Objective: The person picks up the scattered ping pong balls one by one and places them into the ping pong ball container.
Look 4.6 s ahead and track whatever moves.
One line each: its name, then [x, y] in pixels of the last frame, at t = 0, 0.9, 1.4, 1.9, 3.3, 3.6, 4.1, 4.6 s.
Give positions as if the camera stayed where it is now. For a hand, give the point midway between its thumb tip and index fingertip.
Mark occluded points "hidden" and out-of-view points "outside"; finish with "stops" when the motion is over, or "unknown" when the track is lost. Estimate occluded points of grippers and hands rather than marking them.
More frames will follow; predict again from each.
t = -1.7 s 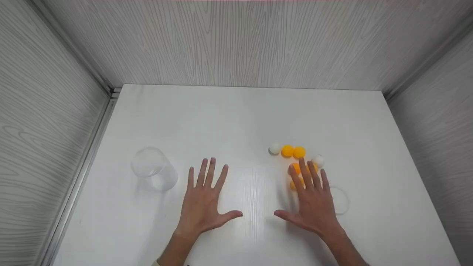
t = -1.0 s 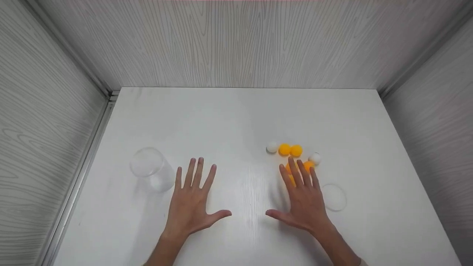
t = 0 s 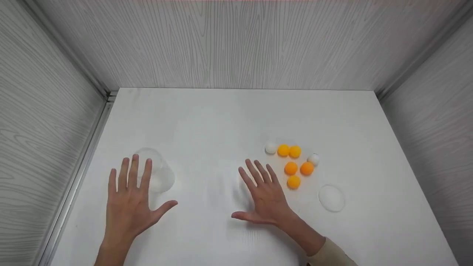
clear plastic container: [154, 170] [154, 170] [152, 169] [157, 169] [176, 169] [180, 169] [183, 168] [187, 169]
left hand: [160, 177] [136, 169] [142, 169] [150, 168] [168, 169] [171, 167] [175, 166] [179, 167]
right hand: [233, 188] [207, 181] [201, 178] [199, 176] [191, 169] [189, 169] [191, 170] [194, 170]

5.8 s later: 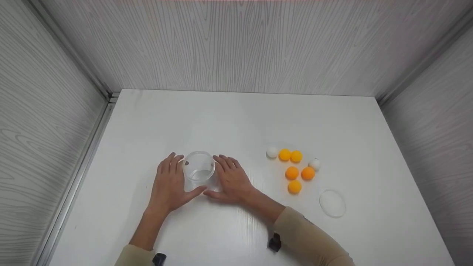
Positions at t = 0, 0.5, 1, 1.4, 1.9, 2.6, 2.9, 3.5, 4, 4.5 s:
clear plastic container: [200, 171] [207, 170] [215, 169] [220, 169] [226, 168] [234, 166] [235, 164] stops
left hand: [192, 170] [199, 168] [206, 167] [212, 167] [218, 166] [224, 163] [226, 162] stops
right hand: [205, 172] [212, 170] [218, 170] [223, 169] [229, 170] [236, 167] [237, 166] [239, 164] [241, 164] [246, 163]

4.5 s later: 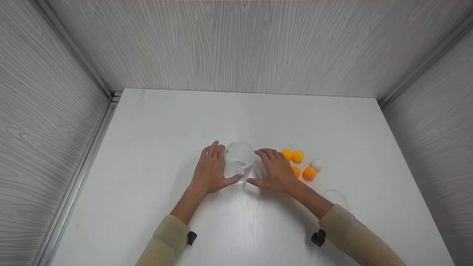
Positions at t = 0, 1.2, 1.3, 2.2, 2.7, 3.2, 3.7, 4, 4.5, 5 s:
right hand: [248, 162] [265, 147] [266, 147] [269, 146] [269, 148] [270, 148] [270, 147] [270, 147] [268, 146] [265, 144]

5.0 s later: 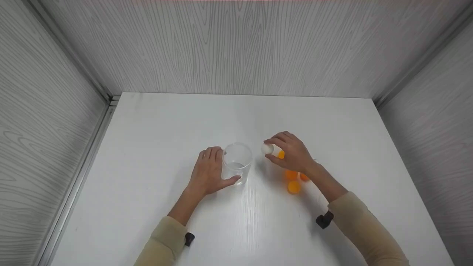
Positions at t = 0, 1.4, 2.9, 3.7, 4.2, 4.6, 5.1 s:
white ping pong ball: [268, 149] [257, 149] [235, 152] [234, 153] [235, 160] [235, 166] [236, 173]
right hand: [263, 145] [252, 146] [231, 150] [230, 150] [230, 150] [234, 150] [244, 151]

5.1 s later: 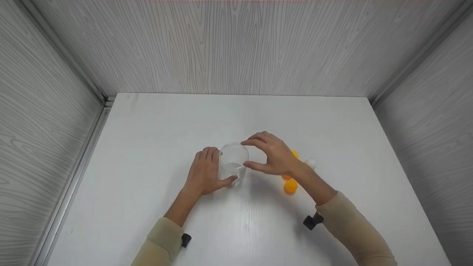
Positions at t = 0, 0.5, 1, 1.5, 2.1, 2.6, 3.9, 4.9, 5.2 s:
right hand: [240, 151] [249, 151] [258, 148] [267, 149] [274, 150] stops

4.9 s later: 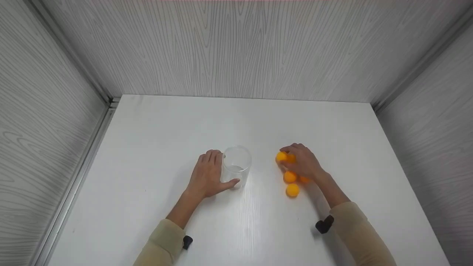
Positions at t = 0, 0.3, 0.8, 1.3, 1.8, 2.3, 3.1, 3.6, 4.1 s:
orange ping pong ball: [282, 157] [281, 156] [281, 155] [280, 154] [279, 151] [276, 150] [271, 148] [267, 147] [262, 146]
right hand: [278, 153] [278, 152] [277, 151] [276, 150] [275, 148] [272, 147] [266, 146] [262, 144] [258, 144]

